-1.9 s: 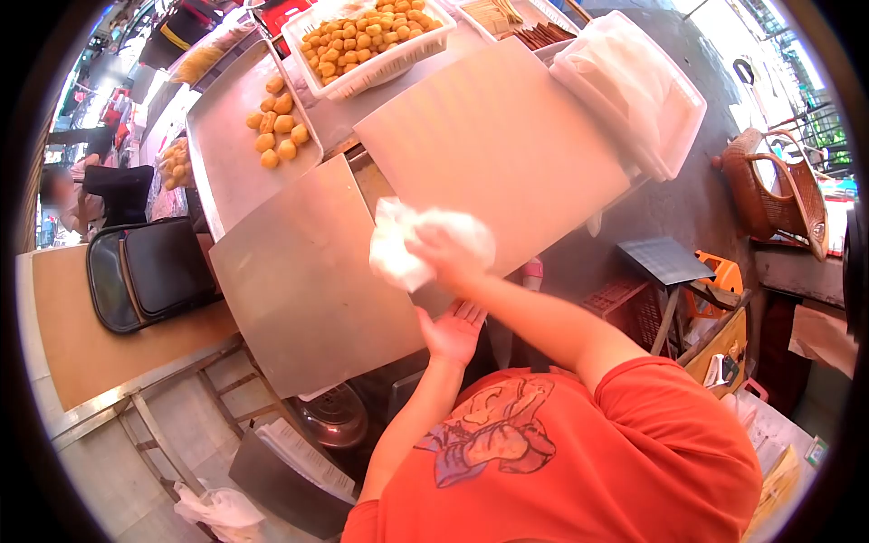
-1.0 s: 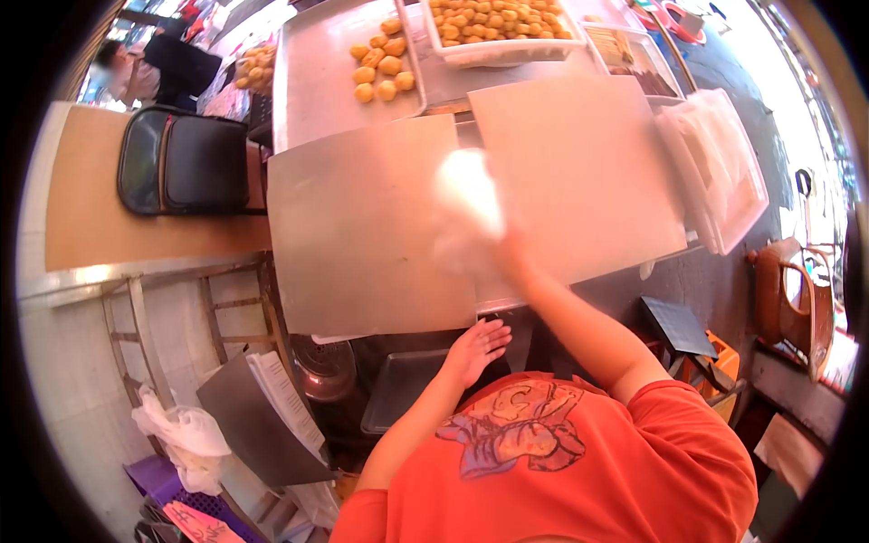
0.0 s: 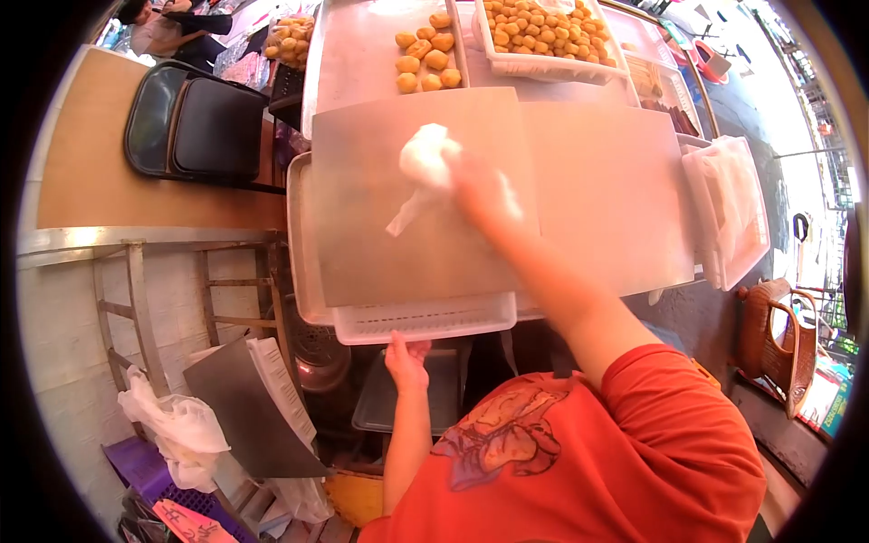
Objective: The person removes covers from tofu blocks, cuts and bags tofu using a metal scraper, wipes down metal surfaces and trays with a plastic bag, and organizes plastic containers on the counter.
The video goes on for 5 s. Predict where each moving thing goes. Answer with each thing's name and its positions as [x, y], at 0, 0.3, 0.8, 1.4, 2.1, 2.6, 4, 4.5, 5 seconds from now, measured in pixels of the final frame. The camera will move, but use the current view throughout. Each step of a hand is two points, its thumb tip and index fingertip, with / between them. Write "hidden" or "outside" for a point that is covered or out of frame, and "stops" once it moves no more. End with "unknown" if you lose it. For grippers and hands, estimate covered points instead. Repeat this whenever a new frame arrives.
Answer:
crumpled white plastic bag: [441, 166] [441, 174] [416, 283] [539, 153] [344, 245] [339, 369] [542, 195] [429, 207] [542, 341]
flat metal cover sheet: [418, 201] [424, 201] [421, 234] [417, 276] [412, 291] [415, 269] [413, 268] [404, 271] [407, 265]
left hand: [393, 333]/[403, 332] [395, 334]/[380, 335] [397, 338]/[397, 333] [385, 376]/[390, 370] [395, 378]/[390, 372] [393, 374]/[389, 368] [365, 362]/[371, 354] [353, 357]/[360, 351] [354, 356]/[363, 344]
right hand: [457, 182]/[444, 158] [465, 188]/[450, 161] [424, 295]/[397, 277] [556, 162]/[549, 139] [357, 248]/[337, 242] [343, 371]/[328, 378] [521, 208]/[512, 206] [439, 226]/[417, 203] [550, 352]/[534, 349]

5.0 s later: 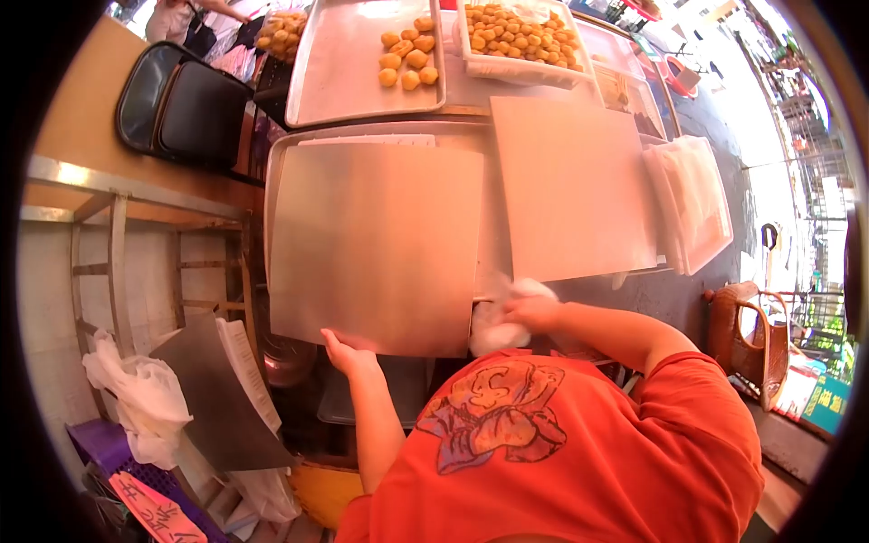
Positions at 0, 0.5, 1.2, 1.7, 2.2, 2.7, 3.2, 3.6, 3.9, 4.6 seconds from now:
crumpled white plastic bag: [508, 315] [522, 263] [614, 155] [655, 169] [577, 140] [487, 169] [447, 243] [474, 274] stops
flat metal cover sheet: [376, 247] [395, 234] [339, 239] [361, 241] [357, 242] [358, 222] [303, 238] [323, 228] [375, 239] [415, 205]
left hand: [322, 329]/[331, 320] [352, 322]/[352, 306] [306, 351]/[298, 331] [353, 339]/[359, 342] [350, 336]/[357, 335] [338, 325]/[340, 306] [273, 366]/[275, 345] [281, 353]/[279, 339] [300, 351]/[305, 342] [318, 327]/[327, 315]
right hand: [517, 327]/[501, 324] [534, 254]/[527, 253] [613, 175]/[612, 160] [660, 173]/[667, 166] [571, 149]/[572, 136] [508, 177]/[496, 168] [444, 271]/[450, 229] [599, 255]/[596, 258] [601, 257]/[585, 254] [651, 249]/[649, 251]

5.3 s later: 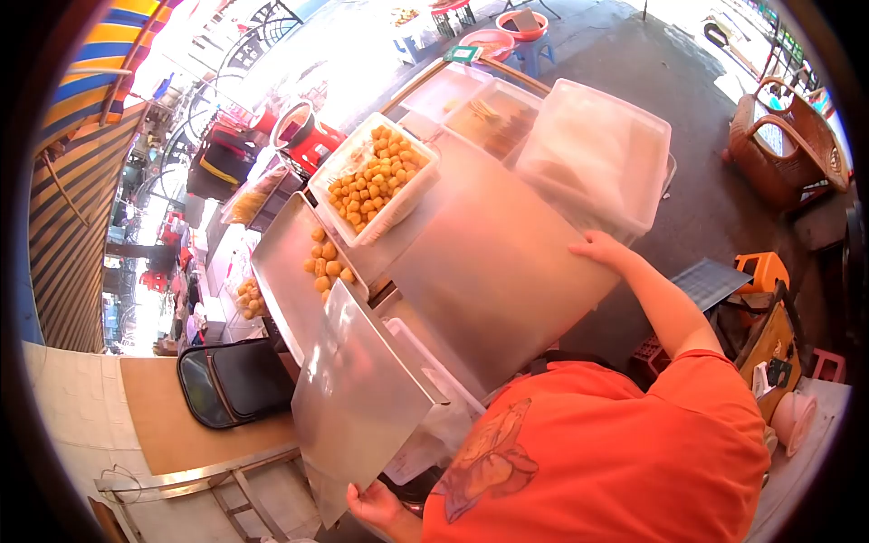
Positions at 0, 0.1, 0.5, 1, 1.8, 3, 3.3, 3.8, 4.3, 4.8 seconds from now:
flat metal cover sheet: [356, 400] [354, 400] [348, 399] [318, 379] [518, 156] [802, 125] [766, 137] [725, 218] [704, 264] [703, 262]
flat metal cover sheet: [492, 261] [493, 260] [490, 281] [589, 293] [757, 263] [723, 291] stops
left hand: [349, 486]/[348, 475] [349, 486]/[348, 474] [337, 488]/[335, 476] [298, 477]/[289, 467] [416, 292]/[412, 266] [750, 118]/[747, 117] [754, 178]/[755, 182] [732, 219]/[740, 217] [663, 286]/[656, 282] [616, 334]/[609, 332]
right hand: [570, 250]/[576, 245] [572, 253]/[570, 250] [565, 312]/[547, 298] [680, 401]/[668, 371] [768, 282]/[766, 283] [799, 184]/[807, 179] [770, 198]/[774, 191] [718, 242]/[717, 251] [698, 293]/[696, 300] [701, 291]/[704, 293]

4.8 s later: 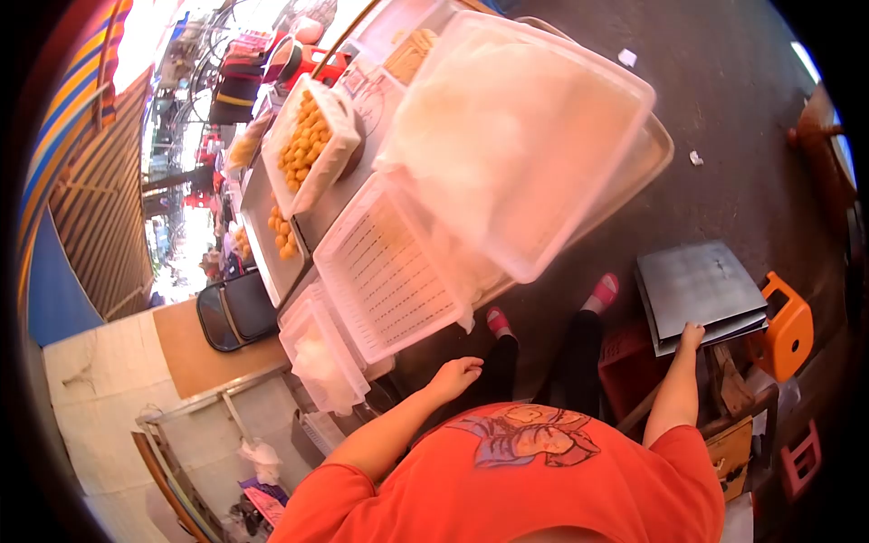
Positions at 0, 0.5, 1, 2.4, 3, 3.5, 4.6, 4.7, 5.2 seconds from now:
crumpled white plastic bag: [320, 369] [320, 369] [320, 366] [370, 310] [401, 280] [402, 307] [369, 296] [371, 289] [319, 330]
flat metal cover sheet: [699, 288] [463, 440] stops
white perforated plastic basket: [323, 356] [323, 356] [323, 361] [365, 305] [393, 279] [389, 295] [348, 265] [351, 263] [329, 335]
white perforated plastic basket: [388, 269] [388, 269] [376, 277] [359, 305] [367, 290] [360, 314] [309, 304] [316, 297] [322, 341]
white perforated plastic basket: [299, 310] [299, 310] [299, 310] [299, 310] [321, 338] [320, 337] [316, 353] [325, 355] [373, 381]
left hand: [478, 373]/[480, 363] [366, 420]/[380, 415] [336, 402]/[345, 402] [375, 379]/[402, 384] [341, 370]/[349, 368] [332, 364]/[347, 362] [338, 395]/[332, 394] [352, 397]/[346, 396] [319, 411]/[337, 401]
right hand: [686, 320]/[692, 321] [500, 327]/[504, 314] [443, 276]/[450, 260] [409, 331]/[419, 307] [424, 309]/[434, 293] [427, 344]/[429, 330] [388, 354]/[389, 337] [392, 342]/[392, 327] [337, 331]/[345, 322]

